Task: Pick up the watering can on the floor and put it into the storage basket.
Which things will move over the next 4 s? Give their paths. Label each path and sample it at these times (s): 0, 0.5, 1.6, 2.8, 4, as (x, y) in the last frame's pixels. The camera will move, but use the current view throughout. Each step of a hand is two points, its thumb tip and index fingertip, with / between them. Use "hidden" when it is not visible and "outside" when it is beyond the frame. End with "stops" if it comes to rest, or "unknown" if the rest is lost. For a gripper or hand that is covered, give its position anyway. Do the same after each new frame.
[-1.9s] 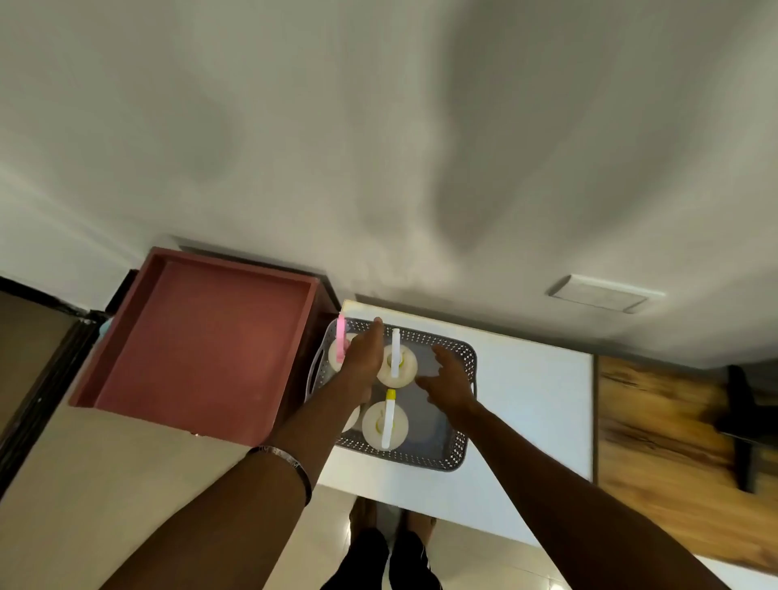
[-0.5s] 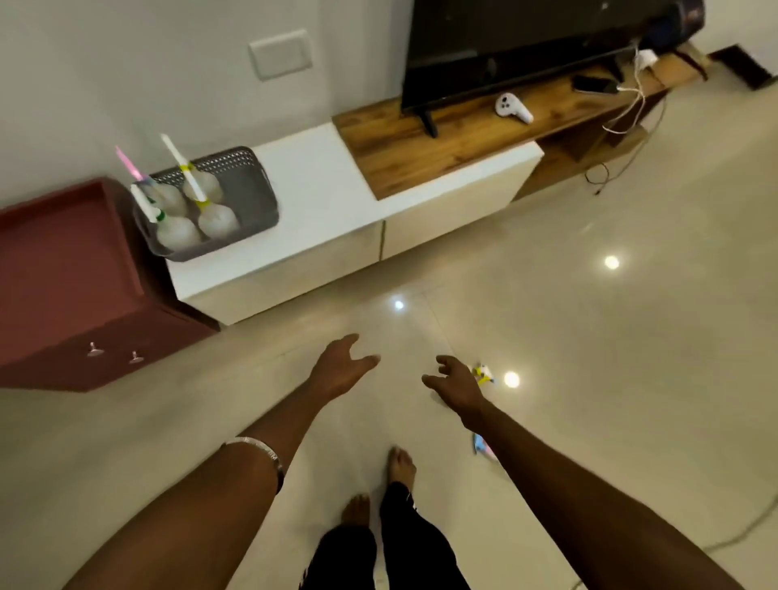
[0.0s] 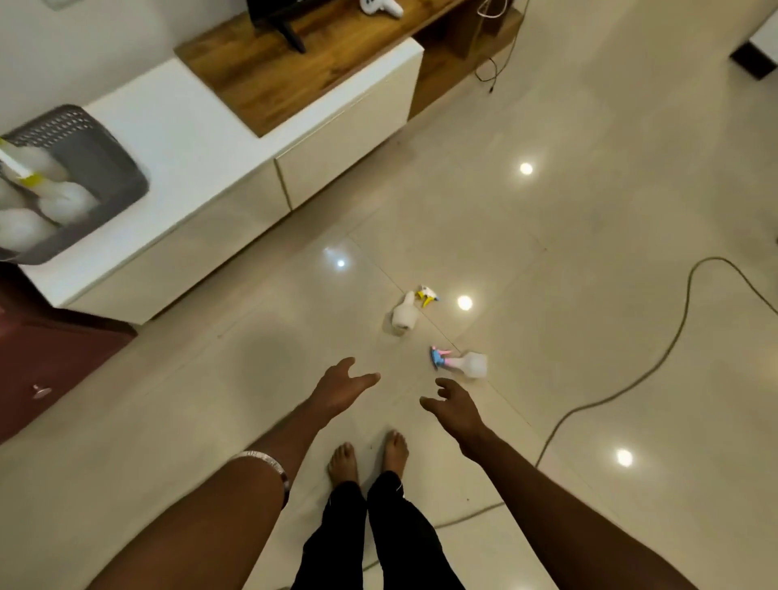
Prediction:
spray bottle with blue and pink head: (463, 362) (463, 362) (463, 363) (405, 351) (112, 171)
left hand: (380, 372)/(355, 357) (460, 334)/(431, 329) (442, 351)/(436, 357) (394, 353)/(390, 352) (62, 145)/(64, 156)
right hand: (422, 401)/(436, 381) (485, 367)/(495, 351) (460, 361)/(478, 354) (406, 342)/(402, 332) (107, 147)/(104, 148)

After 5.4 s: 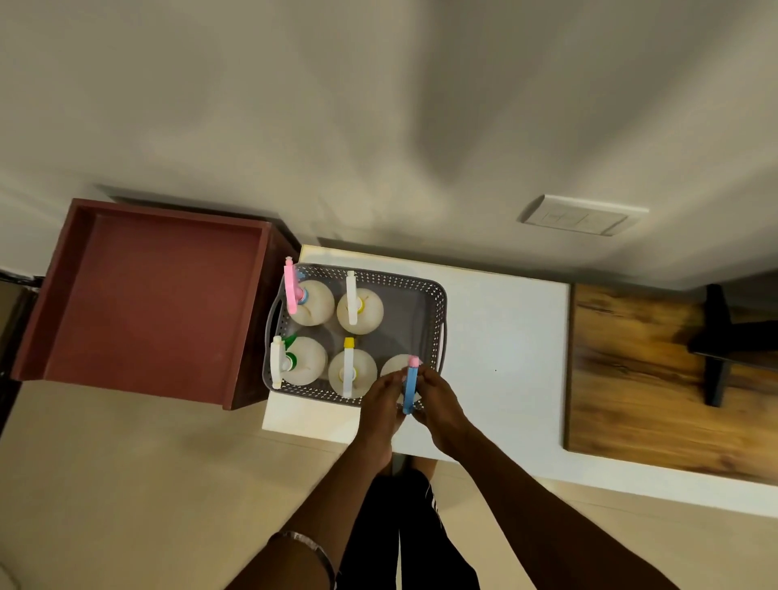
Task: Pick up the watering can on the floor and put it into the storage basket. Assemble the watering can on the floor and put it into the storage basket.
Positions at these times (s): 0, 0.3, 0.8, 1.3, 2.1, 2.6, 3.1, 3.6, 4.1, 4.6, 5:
left hand: (402, 378)/(407, 376) (405, 372)/(416, 369) (392, 369)/(399, 371) (394, 414)/(392, 403) outside outside outside outside outside outside outside
right hand: (416, 375)/(401, 373) (412, 372)/(397, 373) (414, 370)/(399, 368) (453, 428)/(444, 414) outside outside outside outside outside outside outside

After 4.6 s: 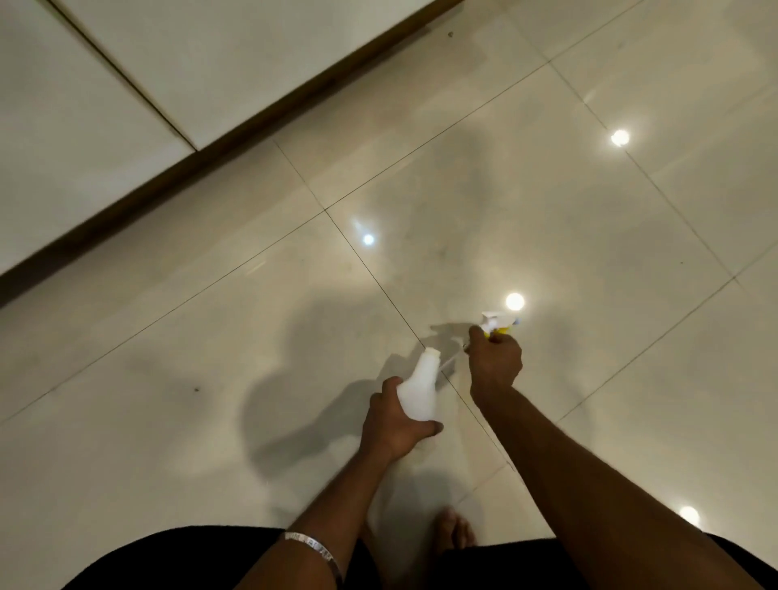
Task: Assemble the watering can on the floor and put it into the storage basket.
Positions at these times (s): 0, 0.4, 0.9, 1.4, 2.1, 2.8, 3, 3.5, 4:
white plastic bottle body: (418, 389) (412, 492) outside outside outside outside outside outside outside
white and yellow spray head with blue tip: (495, 325) (603, 288) outside outside outside (584, 452) (560, 445) (574, 440) (583, 377)
left hand: (446, 428)/(403, 382) outside/(388, 478) outside outside outside unknown
right hand: (473, 331)/(469, 348) (584, 301)/(569, 309) outside/(748, 253) outside outside/(739, 373) (601, 541)/(540, 522) (605, 542)/(523, 514) (516, 518)/(519, 541) (615, 482)/(512, 450)

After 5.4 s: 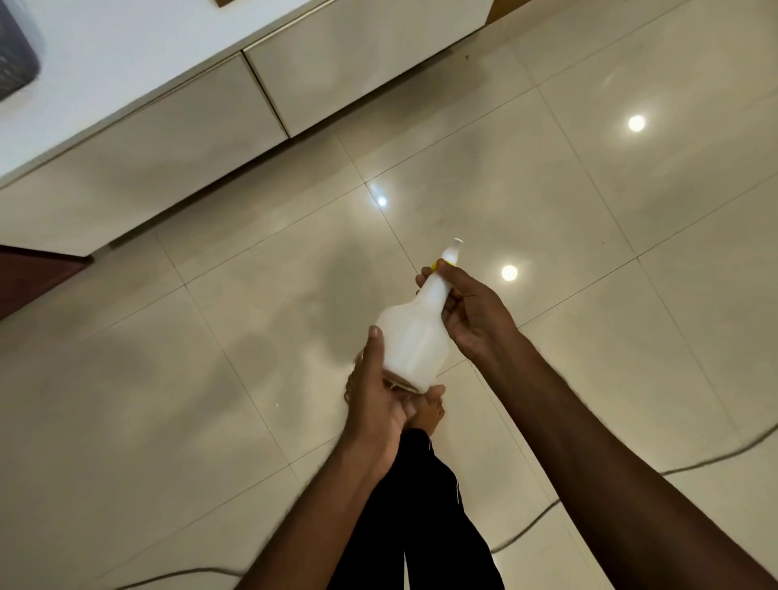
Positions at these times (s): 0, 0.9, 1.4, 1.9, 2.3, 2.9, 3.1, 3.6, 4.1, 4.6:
white plastic bottle body: (415, 337) (406, 322) (391, 315) (390, 306) (391, 302) (378, 310) (389, 323) (371, 294) (282, 239) outside
white and yellow spray head with blue tip: (450, 254) (452, 236) (443, 229) (448, 235) (448, 234) (428, 219) (423, 226) (363, 150) (212, 7) outside
left hand: (383, 334)/(387, 327) (389, 319)/(377, 309) (413, 328)/(364, 293) (427, 346)/(386, 275) (426, 346)/(371, 273) (322, 297)/(373, 299) (383, 332)/(382, 309) (371, 318)/(368, 285) (272, 261)/(252, 202) outside
right hand: (435, 266)/(429, 271) (435, 248)/(425, 253) (424, 243)/(417, 250) (426, 243)/(421, 252) (429, 242)/(419, 252) (411, 233)/(408, 240) (406, 243)/(402, 249) (402, 252)/(385, 281) (293, 210)/(306, 187) outside

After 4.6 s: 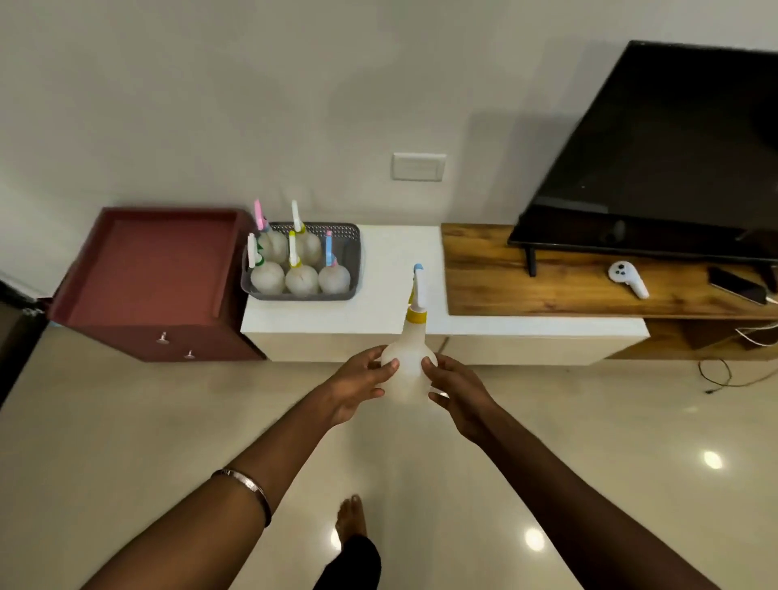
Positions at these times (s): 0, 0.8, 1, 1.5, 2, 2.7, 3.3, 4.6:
white plastic bottle body: (408, 362) (342, 209) (337, 209) (340, 244) (340, 254) (339, 252) (331, 252) (331, 252)
white and yellow spray head with blue tip: (417, 293) (337, 149) (333, 161) (340, 207) (340, 223) (333, 230) (330, 222) (330, 222)
left hand: (402, 362)/(405, 351) (324, 182)/(325, 182) (321, 183)/(320, 180) (330, 215)/(332, 218) (330, 229)/(337, 232) (327, 225)/(336, 229) (309, 194)/(313, 200) (208, 389)/(196, 399)
right hand: (421, 360)/(416, 357) (344, 183)/(345, 176) (338, 187)/(341, 181) (339, 217)/(338, 215) (332, 222)/(329, 224) (338, 238)/(329, 224) (334, 214)/(329, 204) (293, 392)/(312, 380)

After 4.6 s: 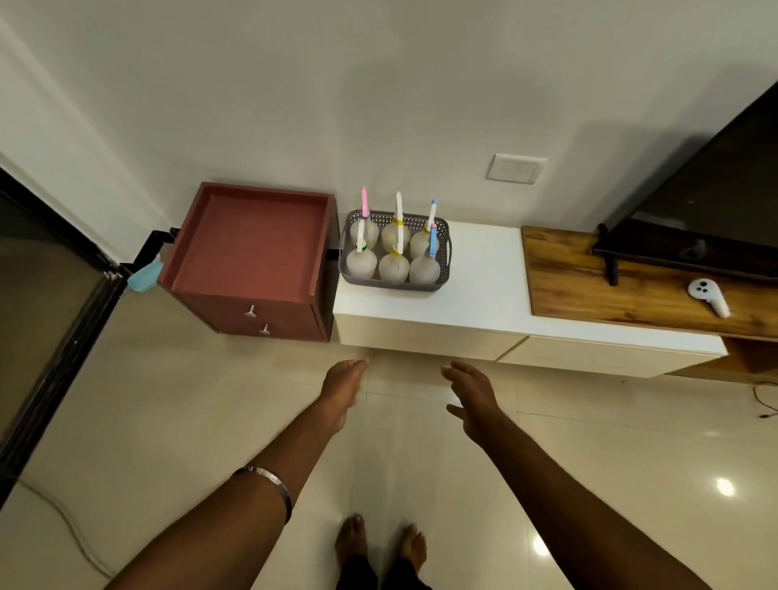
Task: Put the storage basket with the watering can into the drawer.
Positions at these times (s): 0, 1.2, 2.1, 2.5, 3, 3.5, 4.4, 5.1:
white cabinet drawer: (428, 338) (428, 338) (419, 329) (418, 334) (431, 364) (431, 384) (427, 402) (427, 402)
left hand: (367, 361)/(363, 369) (369, 343)/(375, 360) (371, 338)/(390, 333) (370, 342)/(393, 338) (364, 376)/(388, 378) (352, 407)/(384, 405) (365, 420)/(381, 437) (331, 259)/(333, 262)
right hand: (443, 371)/(450, 363) (444, 350)/(440, 363) (450, 346)/(430, 340) (447, 348)/(424, 347) (446, 388)/(427, 388) (455, 417)/(432, 414) (458, 433)/(447, 448) (454, 276)/(465, 280)

